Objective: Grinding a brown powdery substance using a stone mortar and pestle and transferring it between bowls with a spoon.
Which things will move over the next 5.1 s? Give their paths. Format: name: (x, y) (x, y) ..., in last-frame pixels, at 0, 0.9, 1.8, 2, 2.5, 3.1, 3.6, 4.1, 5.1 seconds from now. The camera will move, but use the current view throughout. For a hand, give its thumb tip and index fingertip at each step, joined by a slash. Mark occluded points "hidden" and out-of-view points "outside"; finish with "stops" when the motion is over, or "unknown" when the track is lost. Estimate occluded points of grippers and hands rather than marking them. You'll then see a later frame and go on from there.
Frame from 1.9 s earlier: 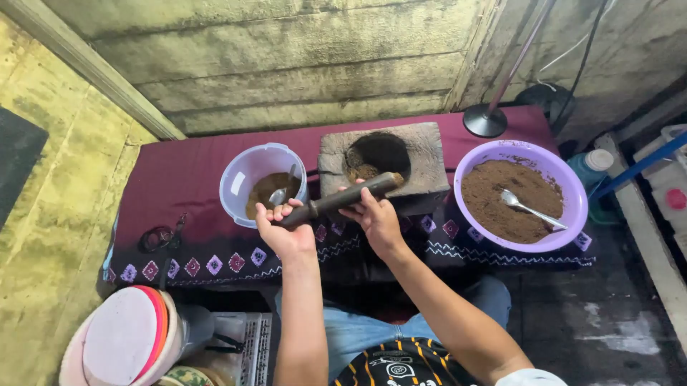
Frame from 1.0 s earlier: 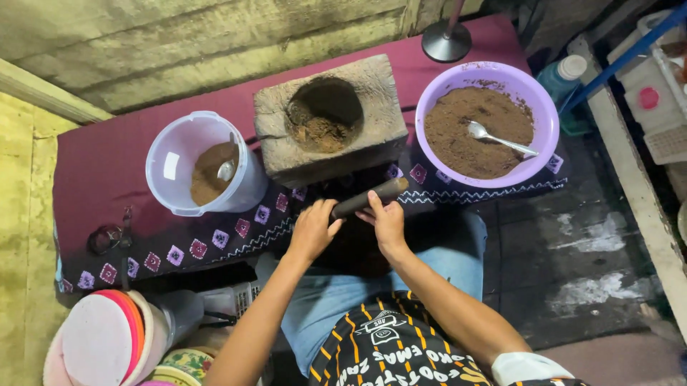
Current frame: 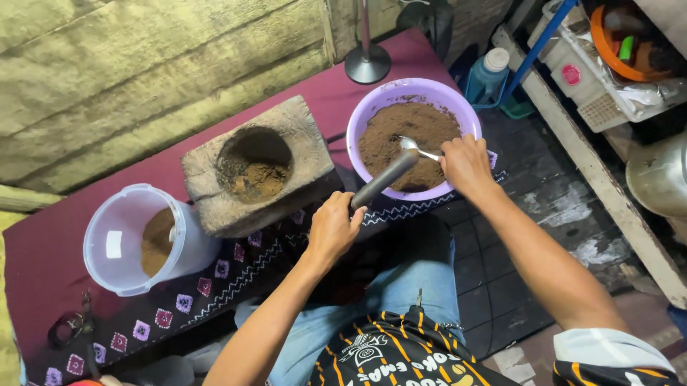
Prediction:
dark cylindrical pestle: (374, 188) (256, 203) (210, 221) (213, 220) (212, 217) (213, 218) (206, 216) (257, 256) (273, 233)
metal tablespoon: (427, 154) (308, 147) (276, 175) (279, 173) (282, 171) (276, 178) (274, 176) (306, 157) (293, 172)
left hand: (364, 211)/(354, 199) (250, 236)/(248, 231) (207, 249)/(198, 237) (207, 248)/(195, 235) (206, 244)/(199, 232) (203, 244)/(212, 237) (192, 244)/(200, 235) (246, 280)/(241, 261) (269, 252)/(266, 242)
right hand: (442, 160)/(445, 152) (333, 169)/(311, 150) (295, 193)/(277, 177) (295, 195)/(279, 176) (296, 192)/(282, 175) (291, 193)/(272, 177) (291, 194)/(271, 177) (323, 170)/(315, 162) (309, 179)/(304, 173)

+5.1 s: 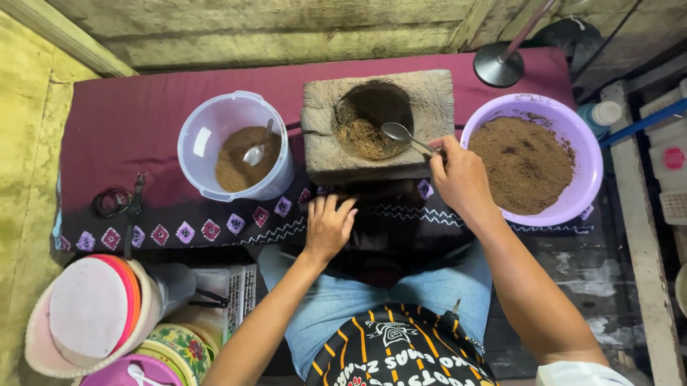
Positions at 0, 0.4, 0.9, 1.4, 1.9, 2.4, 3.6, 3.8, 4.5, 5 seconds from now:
metal tablespoon: (416, 143) (404, 120) (379, 126) (382, 127) (388, 128) (381, 138) (382, 125) (385, 107) (381, 129) (386, 142)
left hand: (354, 210)/(354, 200) (350, 115)/(356, 102) (337, 102)/(340, 77) (334, 103)/(341, 81) stops
right hand: (436, 156)/(432, 149) (419, 132)/(420, 126) (392, 133)/(386, 126) (400, 129)/(395, 121) (408, 127)/(399, 121) (399, 140)/(396, 134) (404, 128)/(394, 122) (411, 114)/(403, 109) (400, 127)/(392, 123) (402, 142)/(403, 138)

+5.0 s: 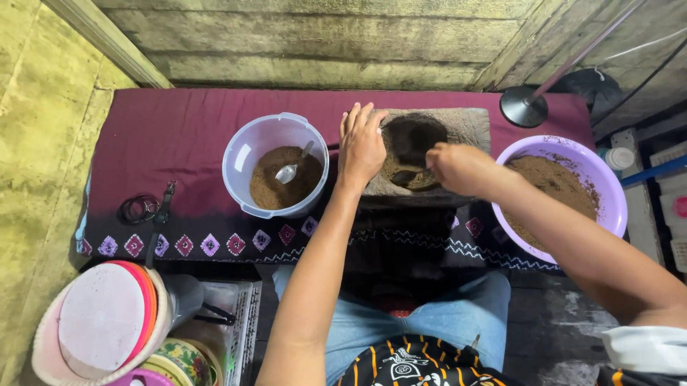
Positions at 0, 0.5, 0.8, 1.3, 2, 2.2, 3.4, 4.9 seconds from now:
metal tablespoon: (421, 172) (431, 144) (421, 158) (418, 165) (420, 144) (413, 163) (415, 170) (428, 154)
right hand: (436, 173)/(437, 170) (455, 152)/(450, 146) (440, 165)/(436, 161) (440, 167)/(432, 165) (443, 154)/(440, 154) (436, 163)/(430, 163) (428, 172)/(430, 171) (442, 161)/(437, 160)

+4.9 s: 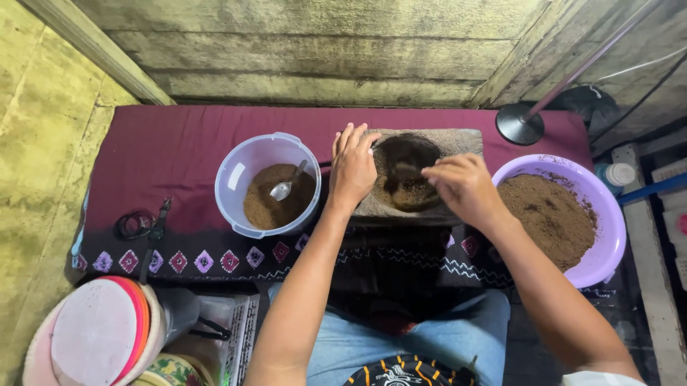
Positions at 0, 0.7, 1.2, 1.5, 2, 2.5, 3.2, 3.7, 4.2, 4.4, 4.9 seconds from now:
metal tablespoon: (421, 174) (412, 187) (418, 171) (408, 183) (417, 168) (421, 162) (416, 185) (424, 170) (417, 178) (406, 186) (409, 184)
right hand: (435, 181)/(430, 180) (420, 192)/(414, 185) (428, 175)/(421, 171) (418, 189)/(410, 186) (430, 175)/(424, 175) (429, 172)/(427, 173) (427, 187)/(418, 184) (435, 177)/(428, 174) (428, 184)/(420, 182) (419, 193)/(408, 189) (417, 191)/(408, 183)

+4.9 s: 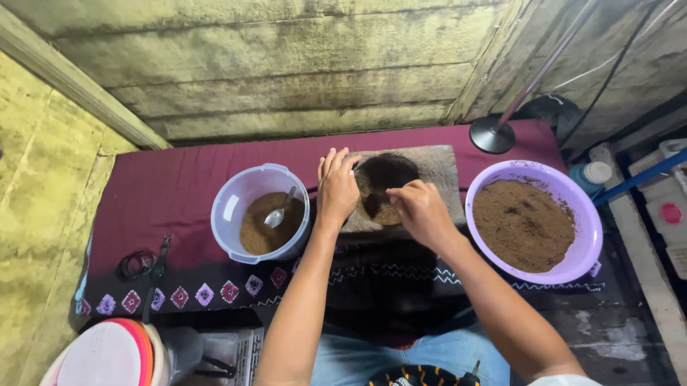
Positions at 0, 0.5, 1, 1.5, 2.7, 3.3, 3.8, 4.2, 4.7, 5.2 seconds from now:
right hand: (397, 204)/(388, 197) (410, 205)/(398, 201) (406, 215)/(398, 210) (405, 199)/(399, 199) (403, 205)/(395, 201) (401, 206)/(396, 204) (406, 194)/(401, 191) (403, 213)/(394, 210) (398, 198)/(387, 191) (406, 194)/(399, 189)

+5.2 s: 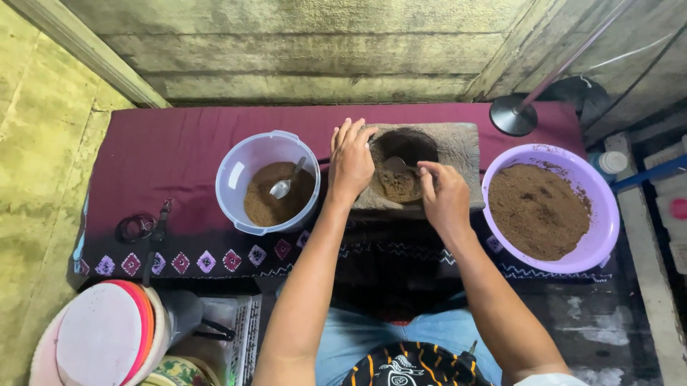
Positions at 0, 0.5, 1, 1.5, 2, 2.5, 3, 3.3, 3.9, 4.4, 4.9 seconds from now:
metal tablespoon: (413, 168) (406, 166) (423, 179) (409, 184) (413, 176) (417, 165) (415, 180) (413, 173) (408, 168) (404, 176) (407, 184)
right hand: (424, 172)/(418, 166) (419, 176)/(412, 170) (436, 186)/(430, 184) (422, 190)/(414, 188) (427, 185)/(420, 184) (426, 171)/(422, 168) (426, 186)/(420, 185) (421, 178)/(418, 178) (417, 172)/(415, 172) (415, 181)/(412, 179) (417, 188)/(412, 184)

